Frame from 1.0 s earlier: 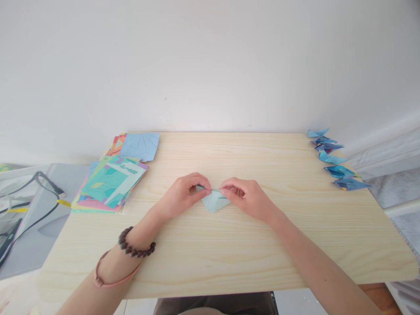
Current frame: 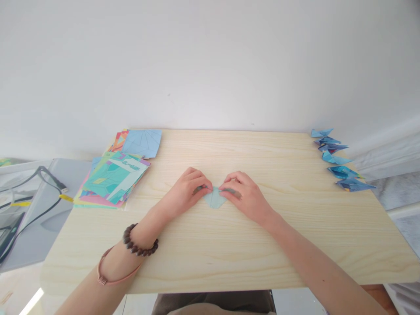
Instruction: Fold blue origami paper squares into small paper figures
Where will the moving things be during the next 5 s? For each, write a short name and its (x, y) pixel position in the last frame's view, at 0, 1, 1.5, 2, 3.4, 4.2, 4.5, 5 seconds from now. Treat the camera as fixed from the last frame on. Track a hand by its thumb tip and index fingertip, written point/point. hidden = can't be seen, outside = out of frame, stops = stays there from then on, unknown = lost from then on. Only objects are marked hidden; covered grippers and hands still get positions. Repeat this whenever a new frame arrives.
left hand: (209, 189)/(212, 192) (198, 202)/(209, 193) (192, 208)/(206, 195) (195, 207)/(210, 193) (204, 214)/(210, 196) (205, 213)/(212, 195) stops
right hand: (225, 192)/(221, 191) (230, 199)/(218, 195) (240, 205)/(227, 197) (238, 203)/(229, 192) (227, 214)/(221, 198) (229, 212)/(223, 196) (227, 212)/(222, 197) (224, 215)/(222, 194)

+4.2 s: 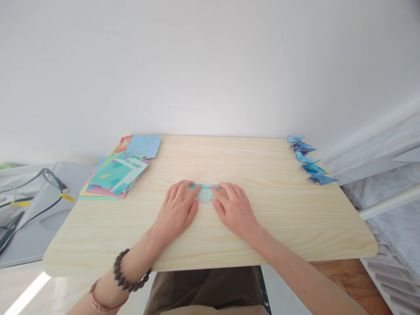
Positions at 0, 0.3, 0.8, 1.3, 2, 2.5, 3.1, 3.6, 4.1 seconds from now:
left hand: (196, 202)/(203, 188) (197, 203)/(204, 189) (199, 203)/(203, 188) (201, 205)/(203, 186) (204, 210)/(204, 185) (204, 209)/(202, 185) unknown
right hand: (217, 201)/(213, 188) (215, 201)/(212, 189) (213, 204)/(212, 187) (207, 210)/(210, 184) (209, 207)/(211, 183) (212, 204)/(210, 185) (213, 203)/(214, 184) (215, 193)/(213, 184) (212, 184)/(210, 179)

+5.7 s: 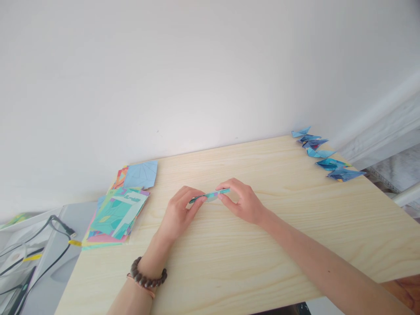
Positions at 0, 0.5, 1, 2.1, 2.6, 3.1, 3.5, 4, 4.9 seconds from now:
left hand: (203, 200)/(205, 199) (208, 202)/(210, 202) (206, 201)/(209, 199) (197, 206)/(205, 202) (195, 204)/(205, 201) (200, 205)/(203, 203) (200, 202)/(200, 203) (201, 201)/(199, 202) (194, 201)/(196, 195)
right hand: (223, 196)/(219, 191) (220, 201)/(216, 196) (220, 202)/(216, 196) (225, 199)/(221, 201) (227, 200)/(224, 201) (225, 197)/(224, 200) (224, 197)/(228, 200) (224, 195)/(228, 199) (228, 193)/(227, 192)

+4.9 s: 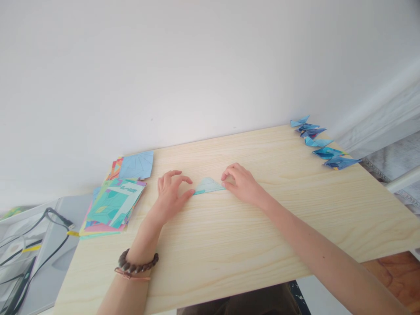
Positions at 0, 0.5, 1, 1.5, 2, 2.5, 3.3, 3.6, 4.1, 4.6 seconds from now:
left hand: (191, 190)/(193, 184) (186, 196)/(211, 191) (186, 197)/(212, 190) (186, 197)/(211, 191) (186, 197)/(211, 191) (186, 197)/(211, 191) (195, 191)/(202, 188) (204, 189)/(204, 184) (206, 190)/(204, 184) (202, 190)/(203, 184)
right hand: (225, 183)/(224, 182) (227, 182)/(224, 183) (219, 187)/(220, 182) (229, 186)/(223, 180) (226, 186)/(222, 180) (231, 185)/(224, 180) (224, 187)/(222, 180) (220, 188)/(219, 183) stops

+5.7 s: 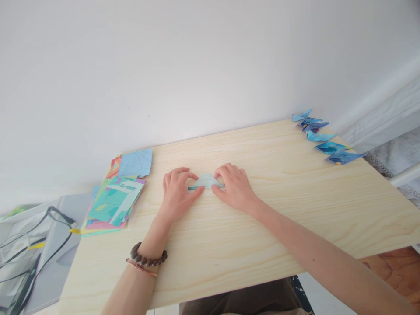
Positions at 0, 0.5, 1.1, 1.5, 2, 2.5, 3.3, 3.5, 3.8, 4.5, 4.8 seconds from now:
left hand: (201, 187)/(198, 180) (201, 187)/(197, 180) (196, 188)/(198, 181) (195, 188)/(198, 181) (192, 189)/(197, 182) (185, 190)/(195, 184) (199, 184)/(201, 178) (198, 184)/(198, 177) (194, 180)/(192, 176) (204, 187)/(203, 183) (206, 191)/(215, 186)
right hand: (217, 185)/(217, 180) (215, 185)/(217, 179) (220, 184)/(218, 178) (226, 183)/(219, 176) (231, 182)/(219, 176) (232, 182)/(219, 177) (217, 186)/(212, 181) (218, 182)/(213, 183) (215, 184)/(211, 186) (219, 180)/(216, 179) (221, 178)/(218, 180)

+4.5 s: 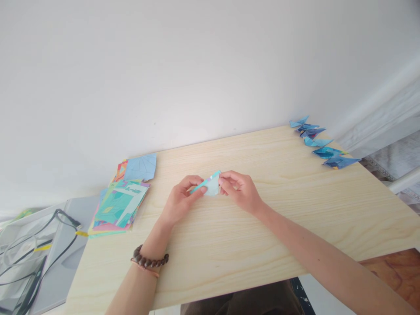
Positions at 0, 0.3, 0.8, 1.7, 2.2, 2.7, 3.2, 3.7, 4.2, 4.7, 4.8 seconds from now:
left hand: (205, 190)/(205, 186) (208, 194)/(216, 189) (208, 189)/(209, 190) (208, 191)/(207, 180) (203, 189)/(204, 184) (203, 192)/(202, 188) stops
right hand: (220, 183)/(218, 182) (222, 182)/(219, 184) (218, 188)/(218, 184) (216, 192)/(213, 186) (220, 185)/(213, 183) (219, 189)/(214, 187) (218, 190)/(209, 188) (218, 191)/(208, 186) (218, 192)/(208, 190) (217, 194)/(209, 193) (216, 195)/(209, 193)

